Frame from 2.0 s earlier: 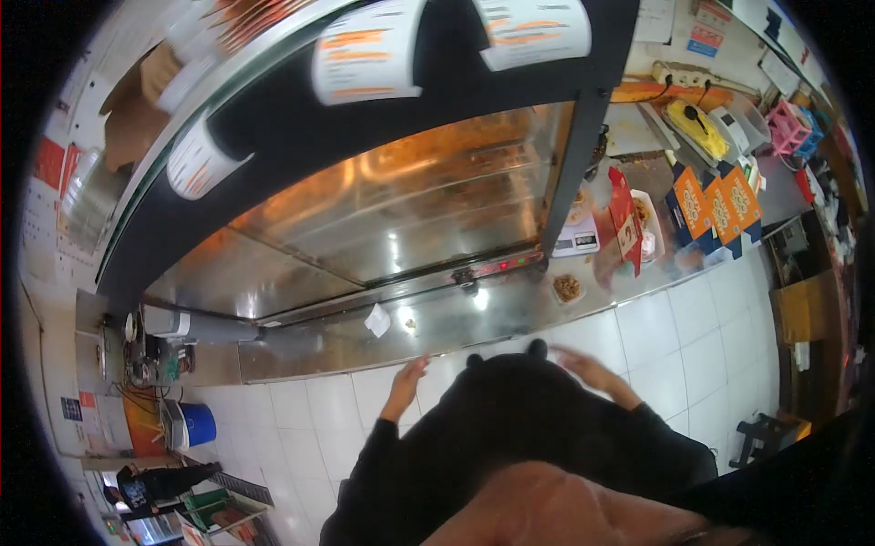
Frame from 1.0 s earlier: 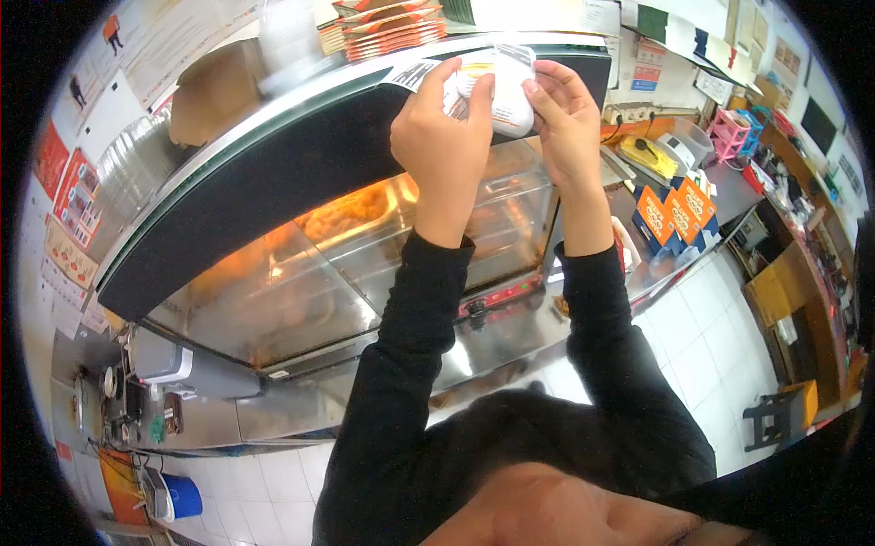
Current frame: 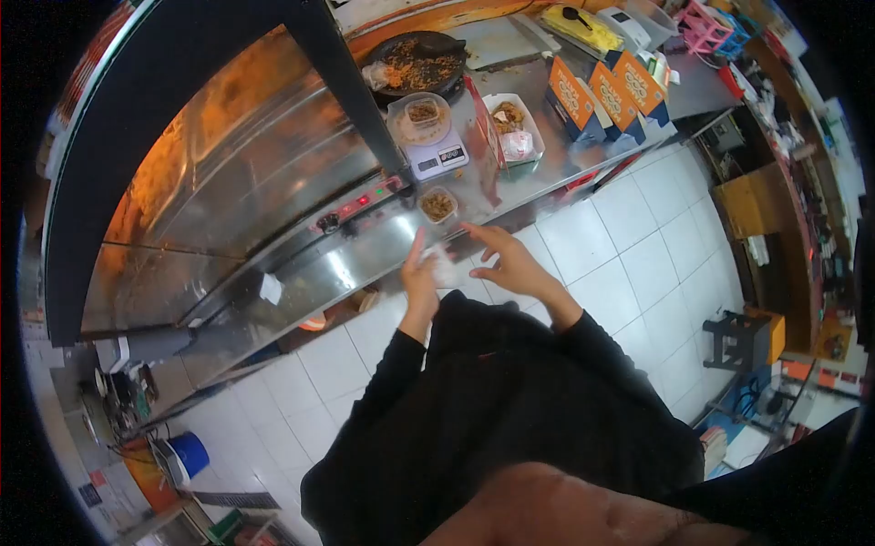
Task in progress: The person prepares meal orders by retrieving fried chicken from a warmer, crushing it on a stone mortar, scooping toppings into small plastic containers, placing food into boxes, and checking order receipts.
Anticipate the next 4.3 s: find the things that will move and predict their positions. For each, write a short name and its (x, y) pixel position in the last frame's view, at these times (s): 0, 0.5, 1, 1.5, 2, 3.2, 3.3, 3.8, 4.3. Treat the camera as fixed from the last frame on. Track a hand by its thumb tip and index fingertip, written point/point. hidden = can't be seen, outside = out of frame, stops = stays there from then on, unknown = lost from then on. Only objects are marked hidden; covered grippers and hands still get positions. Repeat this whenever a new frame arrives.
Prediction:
bunch of white order receipts: (439, 266) (404, 225) (405, 207) (413, 161) (519, 80) (689, 71) (684, 67) (699, 61) (680, 59)
small clear cup of brown topping: (437, 206) (437, 206) (436, 205) (503, 144) (639, 87) (706, 84) stops
small clear cup of brown topping: (422, 113) (416, 108) (415, 86) (659, 100) (693, 116) (710, 85) stops
left hand: (436, 256)/(428, 231) (453, 224)/(413, 202) (446, 211)/(424, 186) (531, 153)/(507, 122) (663, 99)/(650, 69) (714, 77)/(707, 66) (710, 66)/(704, 60) (739, 44)/(730, 28) (741, 41)/(724, 23)
right hand: (476, 272)/(468, 229) (424, 116)/(411, 91) (428, 100)/(412, 74) (669, 116)/(661, 83) (708, 126)/(703, 99) (722, 81)/(720, 69) (724, 72)/(725, 63) (738, 51)/(738, 50) (743, 57)/(743, 56)

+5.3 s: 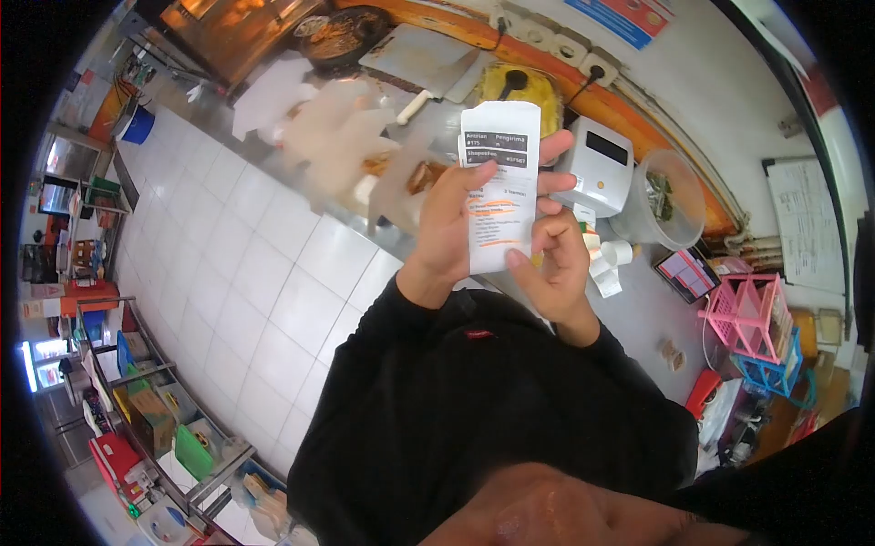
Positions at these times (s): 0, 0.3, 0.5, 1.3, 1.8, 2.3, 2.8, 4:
bunch of white order receipts: (500, 187) (312, 150) (303, 217) (358, 249) (532, 343) (594, 344) (676, 219) (697, 268)
orange and blue chicken meal box: (383, 177) (383, 177) (383, 177) (394, 193) (579, 307) (629, 298) stops
orange and blue chicken meal box: (421, 184) (421, 184) (421, 184) (438, 237) (590, 349) (637, 335) stops
left hand: (484, 163)/(537, 134) (301, 142)/(336, 120) (299, 202)/(306, 196) (354, 220)/(354, 201) (537, 315)/(538, 296) (610, 331)/(611, 333) (670, 183)/(695, 182) (705, 295)/(700, 283)
right hand: (509, 256)/(531, 245) (443, 149)/(454, 139) (466, 155)/(471, 147) (469, 201)/(470, 199) (625, 330)/(626, 328) (707, 286)/(707, 287) (645, 210)/(643, 195) (720, 294)/(711, 296)

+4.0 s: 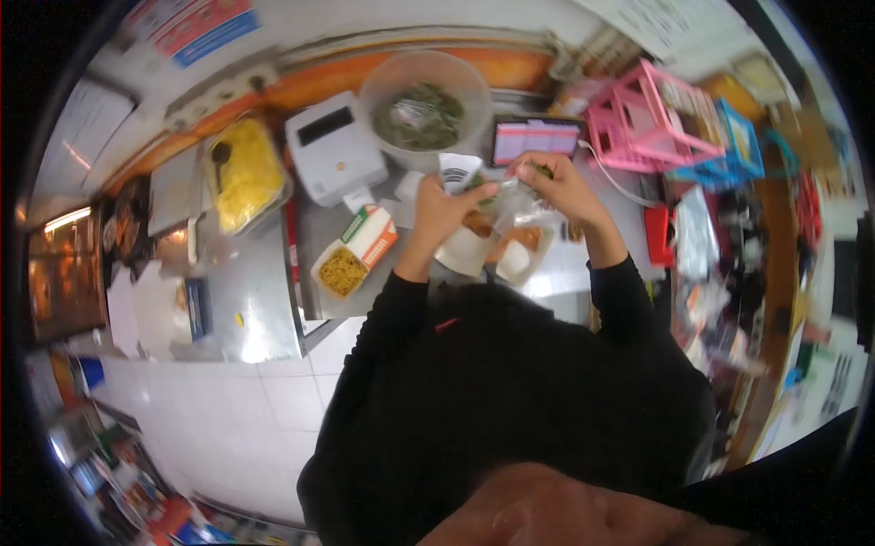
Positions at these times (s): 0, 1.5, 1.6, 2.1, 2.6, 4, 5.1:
bunch of white order receipts: (458, 173) (464, 248) (463, 259) (476, 289) (475, 272) (662, 253) (727, 264)
clear packet of green sauce: (479, 184) hidden (513, 218) (513, 218) (513, 218) hidden hidden
clear packet of green sauce: (530, 180) (503, 254) stops
left hand: (495, 195)/(483, 181) (470, 253)/(461, 235) (470, 263)/(460, 250) (487, 282)/(470, 284) (487, 264)/(470, 260) (680, 245)/(683, 208) (734, 253)/(732, 217)
right hand: (518, 173)/(514, 182) (709, 133)/(709, 132) (689, 120)/(690, 115) (708, 102)/(711, 105) (736, 115)/(730, 112) (667, 275)/(669, 267) (753, 238)/(742, 238)

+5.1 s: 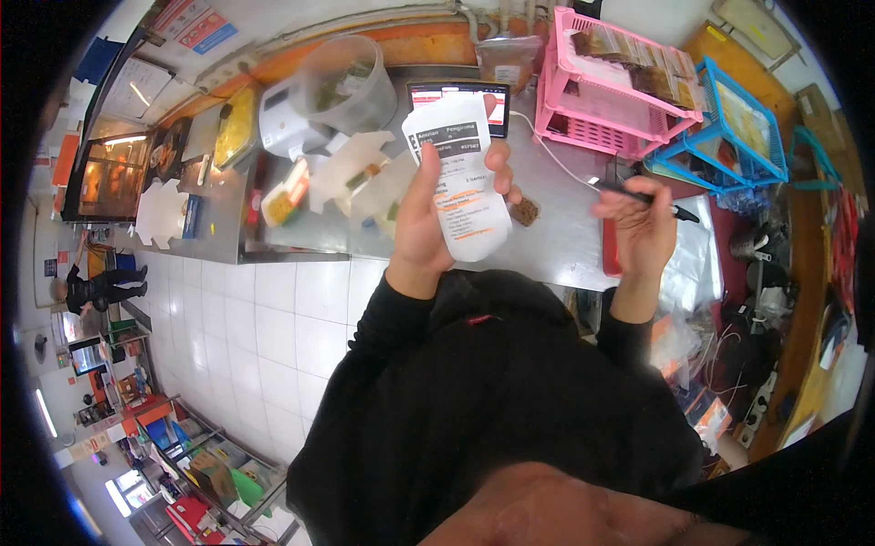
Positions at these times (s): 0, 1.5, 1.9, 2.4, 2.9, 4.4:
bunch of white order receipts: (459, 177) (375, 153) (410, 146) (404, 159) (424, 181) (337, 207)
black marker pen: (648, 199) (627, 167) (645, 197) (646, 207) hidden hidden
left hand: (422, 142)/(485, 103) (337, 126)/(389, 89) (387, 118)/(433, 82) (377, 137)/(421, 102) (431, 168)/(437, 153) (349, 212)/(336, 203)
right hand: (660, 188)/(628, 184) (589, 131)/(587, 134) (628, 194)/(636, 204) (630, 207)/(639, 210) (616, 176)/(621, 172) (473, 220)/(472, 185)

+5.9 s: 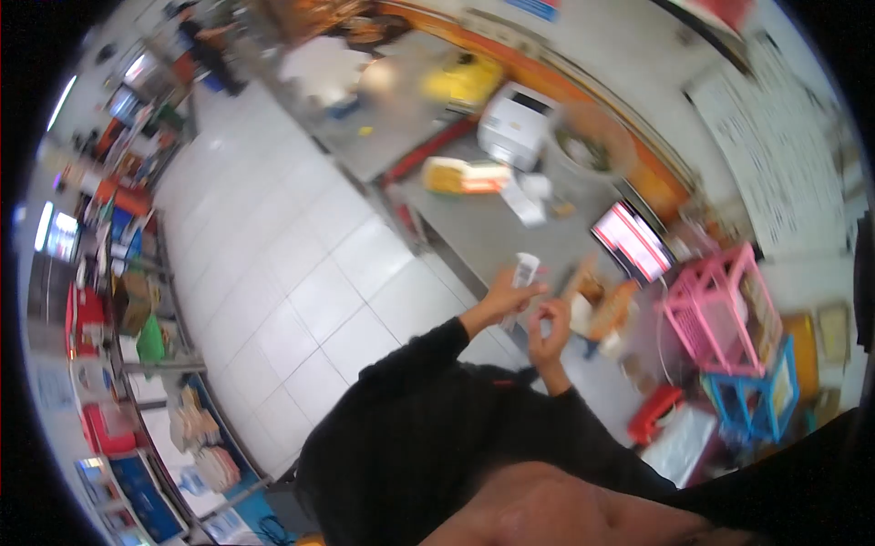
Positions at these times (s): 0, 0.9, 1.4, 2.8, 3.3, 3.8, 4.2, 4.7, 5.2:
bunch of white order receipts: (524, 272) (252, 126) (236, 122) (229, 88) (212, 45) (219, 106) (274, 129) (449, 213) (613, 312)
small clear plastic lid: hidden hidden hidden outside (204, 32) (204, 95) (257, 108) (523, 353) (662, 384)
small clear plastic lid: hidden hidden hidden hidden (216, 36) (219, 104) (289, 127) (472, 238) (626, 322)
left hand: (542, 291)/(541, 273) (256, 117)/(263, 116) (236, 113)/(241, 113) (230, 83)/(234, 84) (207, 44)/(228, 32) (214, 99)/(231, 116) (290, 98)/(311, 142) (467, 205)/(477, 258) (634, 308)/(618, 327)
right hand: (534, 314)/(540, 304) (282, 54)/(284, 52) outside outside (210, 46)/(209, 42) (213, 116)/(216, 96) (269, 136)/(285, 109) (508, 327)/(548, 360) (655, 377)/(661, 393)

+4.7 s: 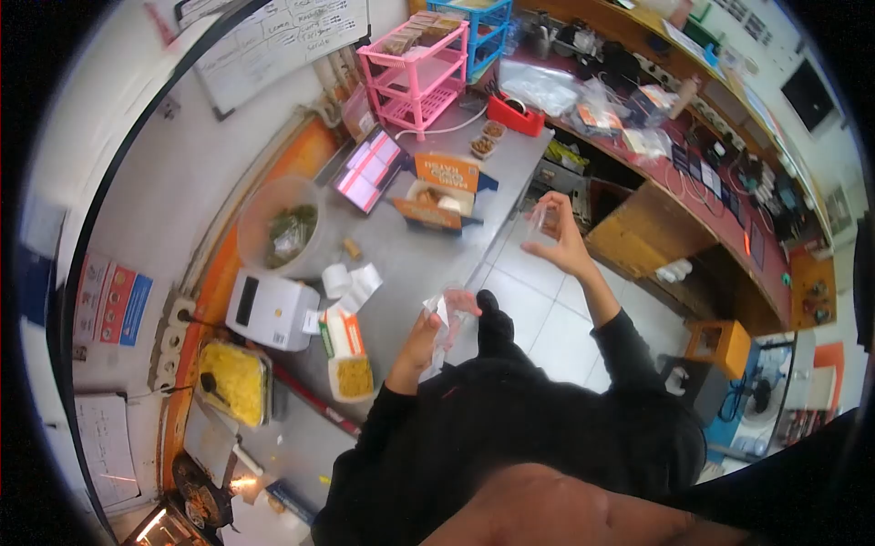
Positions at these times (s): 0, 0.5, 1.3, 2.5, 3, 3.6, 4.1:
bunch of white order receipts: (436, 337) (473, 159) (486, 158) hidden (493, 145) (494, 140) (472, 128)
small clear plastic lid: (545, 224) (494, 114) (495, 112) (494, 118) (497, 103) (502, 81) (502, 81)
small clear plastic lid: (458, 304) (475, 148) (475, 147) hidden (483, 137) (485, 129) (466, 152)
left hand: (431, 315)/(469, 297) (468, 140)/(476, 156) (467, 137)/(471, 154) unknown
right hand: (526, 246)/(542, 202) (488, 123)/(501, 113) (502, 133)/(485, 116) (504, 140)/(481, 121) (481, 128)/(472, 117) (492, 121)/(469, 115) (482, 107)/(472, 108)

